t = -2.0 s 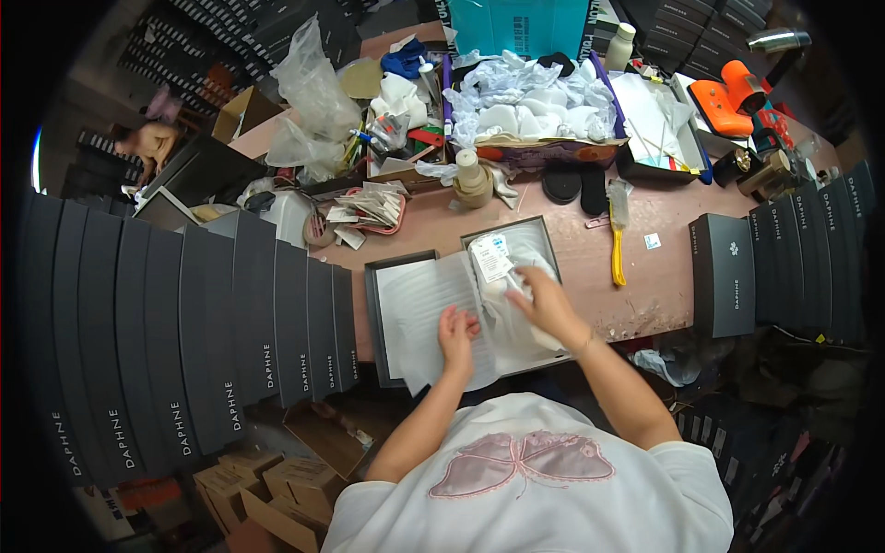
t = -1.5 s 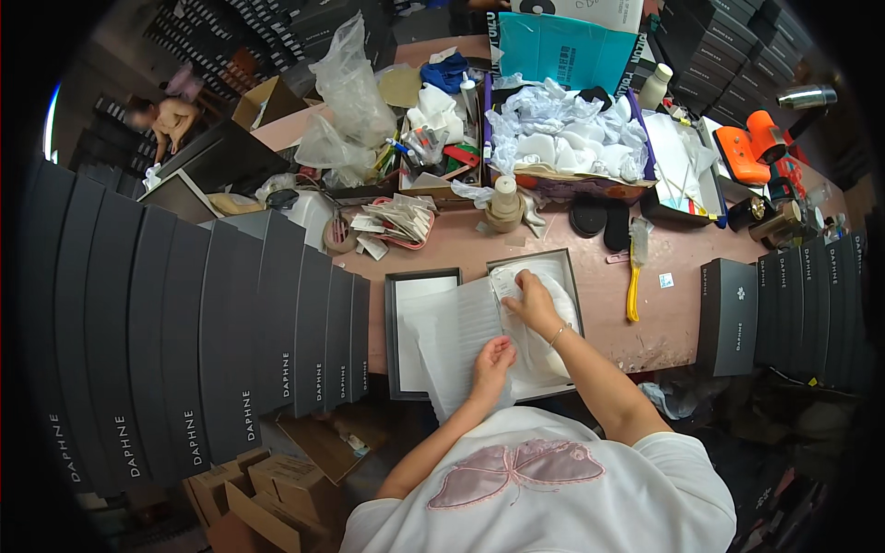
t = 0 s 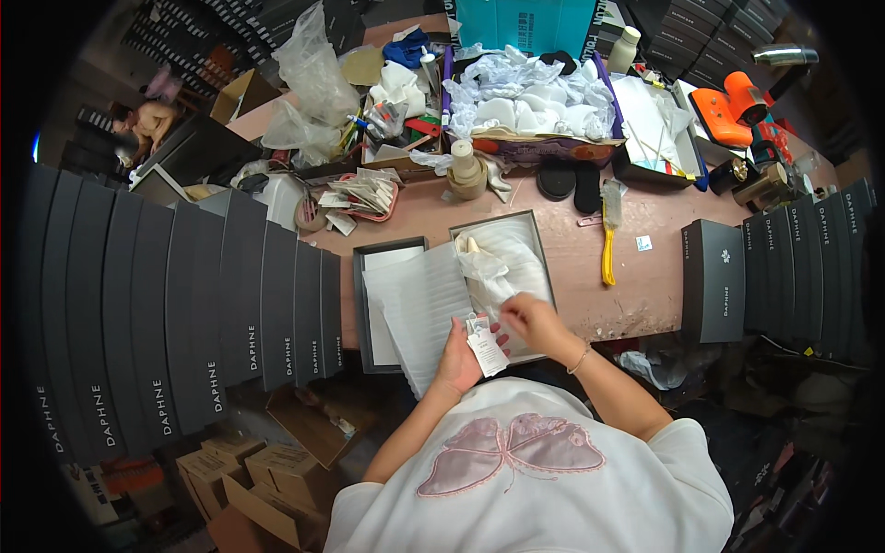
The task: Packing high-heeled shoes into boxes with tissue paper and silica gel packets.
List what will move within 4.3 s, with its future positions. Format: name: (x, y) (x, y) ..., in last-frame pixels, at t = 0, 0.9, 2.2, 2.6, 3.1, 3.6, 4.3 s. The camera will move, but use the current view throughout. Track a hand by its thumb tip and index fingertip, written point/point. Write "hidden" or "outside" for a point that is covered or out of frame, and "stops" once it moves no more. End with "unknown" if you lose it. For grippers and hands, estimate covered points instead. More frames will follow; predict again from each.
cream high-heeled shoe with bow: hidden hidden (516, 270) (508, 260) (496, 248) (472, 318) (473, 275)
cream high-heeled shoe with bow: (491, 276) (658, 263) (654, 273) stops
white tissue shoe bag: hidden hidden (513, 274) (506, 261) (497, 254) (462, 305) (463, 259)
white tissue shoe bag: (501, 276) (661, 263) (657, 273) stops
white ribbed foam sheet: (426, 307) (426, 307) (534, 297) (498, 289) (485, 284) stops
paper tags and silica gel packet: (485, 347) (493, 358) (485, 305) (477, 294) (477, 294) hidden hidden
left hand: (470, 321)/(487, 315) (493, 336)/(498, 332) (472, 294)/(462, 292) (457, 298)/(458, 277) (452, 316)/(447, 300) (465, 300)/(474, 291) (366, 202)/(390, 191)
right hand: (505, 320)/(503, 313) (632, 270)/(646, 256) (531, 309)/(546, 272) (541, 289)/(543, 260) (508, 261)/(507, 234) (552, 268)/(552, 260) (555, 335)/(539, 298)

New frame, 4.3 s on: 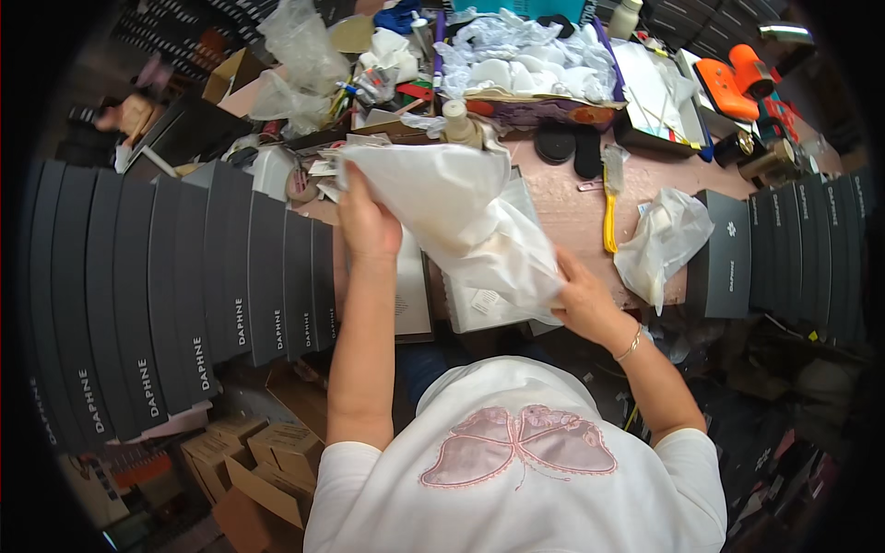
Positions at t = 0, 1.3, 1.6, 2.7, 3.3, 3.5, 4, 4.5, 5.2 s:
cream high-heeled shoe with bow: (467, 238) (484, 325) (481, 314) (442, 303) (456, 337) (450, 335) (447, 326) (436, 316) (453, 311)
white tissue shoe bag: (456, 221) (489, 248) stops
white foam toe insert: hidden hidden hidden (490, 195) hidden hidden hidden hidden (454, 294)
left hand: (354, 164)/(380, 153) (494, 327)/(444, 303) (494, 312)/(445, 283) (400, 288)/(439, 280) (416, 268)/(440, 267) (416, 265)/(426, 268) (425, 257)/(440, 258) (417, 305)/(448, 294) (433, 292)/(466, 284)
right hand: (555, 303)/(537, 263) (463, 308)/(468, 274) (474, 285)/(475, 269) (479, 275)/(478, 257) (425, 336)/(433, 309) (414, 336)/(419, 310) (419, 333)/(421, 312) (484, 196)/(488, 194) (478, 298)/(473, 290)

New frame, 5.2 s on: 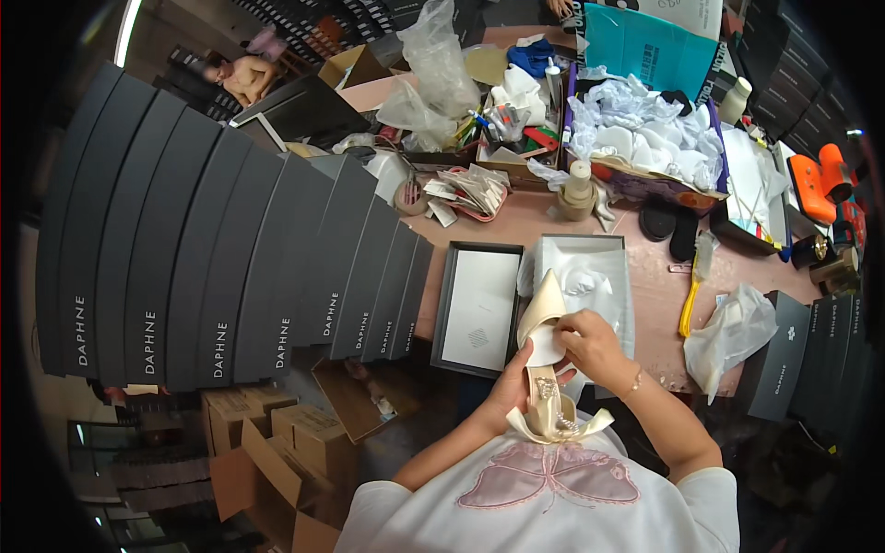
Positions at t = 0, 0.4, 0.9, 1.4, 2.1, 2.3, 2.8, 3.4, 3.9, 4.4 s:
cream high-heeled shoe with bow: (543, 362) (526, 366) (536, 359) (528, 358) (554, 369) (509, 322) (496, 295) stops
cream high-heeled shoe with bow: (727, 335) (727, 335) (727, 335) (727, 335) (727, 335) (727, 335) (704, 343) (608, 331) (561, 373) (586, 364)
white tissue shoe bag: (730, 335) (730, 335) (730, 335) (730, 335) (730, 335) (730, 335) (702, 342) (612, 314) (555, 370) (569, 353)
white foam toe insert: (545, 346) (529, 346) (531, 334) hidden hidden hidden hidden hidden hidden hidden
clear plastic shoe support: (584, 283) (584, 283) (584, 283) (579, 281) (550, 335) (509, 289) (480, 274) stops
left hand: (522, 337)/(551, 336) (529, 350)/(544, 350) (528, 335)/(550, 342) (511, 335)/(539, 346) (540, 347)/(556, 362) (498, 300)/(513, 316) (608, 370)/(613, 336) (581, 329)/(584, 317) (524, 322)/(535, 303) (522, 291)/(539, 294)
right hand: (561, 352)/(559, 344) (579, 282)/(569, 263) (541, 345)/(535, 320) (581, 296)/(582, 281) (549, 344)/(564, 306) (648, 338)/(680, 305) (680, 340)/(705, 327) (639, 350)/(664, 319) (603, 371)/(610, 334) (633, 371)/(652, 349)

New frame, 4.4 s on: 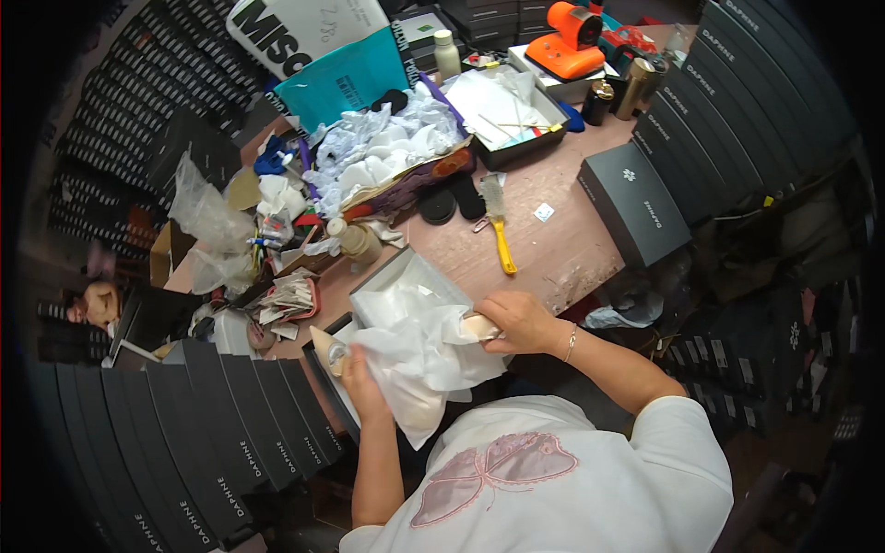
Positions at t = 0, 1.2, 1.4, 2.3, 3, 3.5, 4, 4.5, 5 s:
cream high-heeled shoe with bow: (426, 366) (434, 388) (428, 392) (406, 402) (421, 399) (412, 391) (403, 395) (401, 419) (405, 415)
white tissue shoe bag: (418, 366) (406, 326) stops
white foam toe insert: hidden hidden hidden (396, 388) (409, 344) (419, 313) stops
left hand: (349, 349)/(368, 340) (393, 373)/(430, 347) (391, 388)/(425, 359) (366, 397)/(402, 375) (376, 392)/(411, 372) (373, 377)/(398, 361) (351, 380)/(373, 363) (353, 409)/(388, 382) (376, 418)/(394, 396)
right hand: (488, 337)/(486, 309) (431, 372)/(421, 358) (424, 384)/(413, 367) (413, 337)/(403, 323) (430, 339)/(426, 327) (379, 397)/(392, 380) (364, 417)/(386, 393) (403, 340)/(402, 331) (373, 416)/(393, 411)

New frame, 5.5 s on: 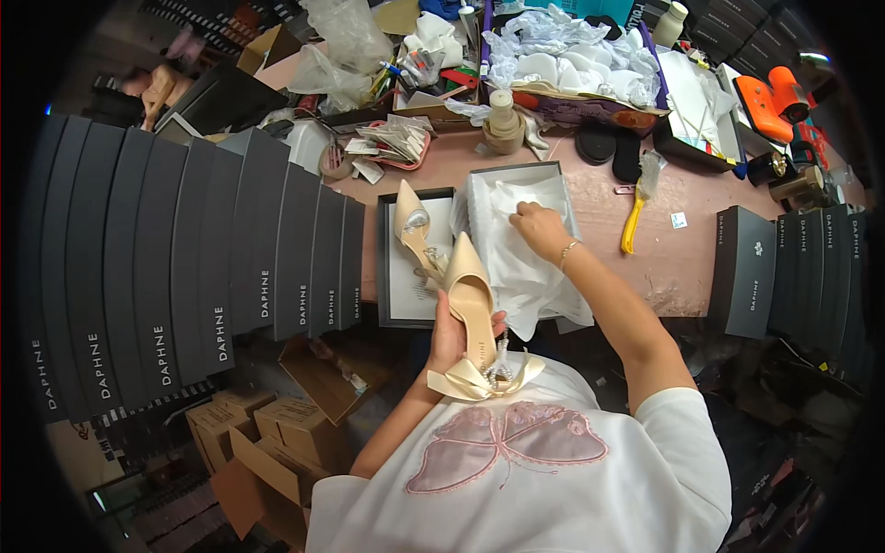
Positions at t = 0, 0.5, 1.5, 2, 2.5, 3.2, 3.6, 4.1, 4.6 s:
cream high-heeled shoe with bow: (418, 238) (418, 238) (418, 238) (418, 238) (418, 238) (420, 243) (379, 226) (414, 244) (508, 299)
cream high-heeled shoe with bow: (476, 318) (494, 323) (478, 314) (492, 316) (514, 313) (529, 252) (508, 247) (548, 205) (558, 290)
white foam toe insert: (523, 221) (480, 293) (467, 283) hidden hidden hidden hidden hidden hidden
clear plastic shoe support: hidden (525, 225) (524, 222) (477, 281) (508, 281) (522, 228) (511, 229) hidden hidden
left hand: (436, 290)/(483, 289) (476, 297)/(496, 290) (457, 289)/(486, 296) (466, 288)/(494, 283) (492, 285)/(530, 288) (426, 270)/(437, 252) (399, 253)/(405, 237) (430, 269)/(439, 259) (495, 271)/(528, 258)
right hand: (522, 229)/(518, 216) (505, 316)/(503, 310) (521, 246)/(511, 214) (484, 302)/(487, 281) (506, 285)/(516, 236) (542, 263)/(523, 250) (530, 266)/(513, 258) (543, 247)/(537, 228) (573, 267)/(547, 270)

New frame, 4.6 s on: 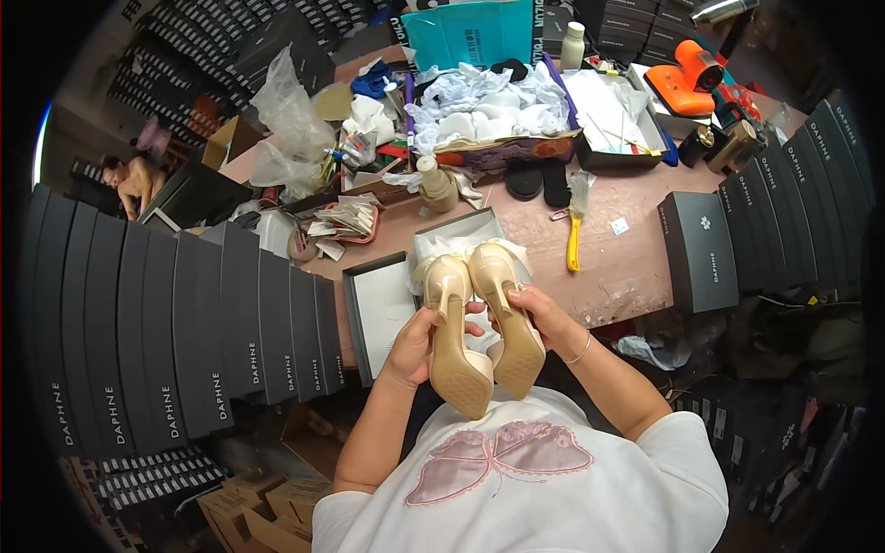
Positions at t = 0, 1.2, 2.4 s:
cream high-heeled shoe with bow: (455, 332) (438, 297) (546, 323)
cream high-heeled shoe with bow: (507, 318) (558, 272) (558, 272)
white tissue shoe bag: (463, 253) (463, 253) (503, 246)
left hand: (438, 309)/(468, 294) (424, 319)/(392, 291) (423, 232)/(424, 225)
right hand: (509, 292)/(490, 301) (479, 319)/(477, 283) (577, 379)/(530, 315)

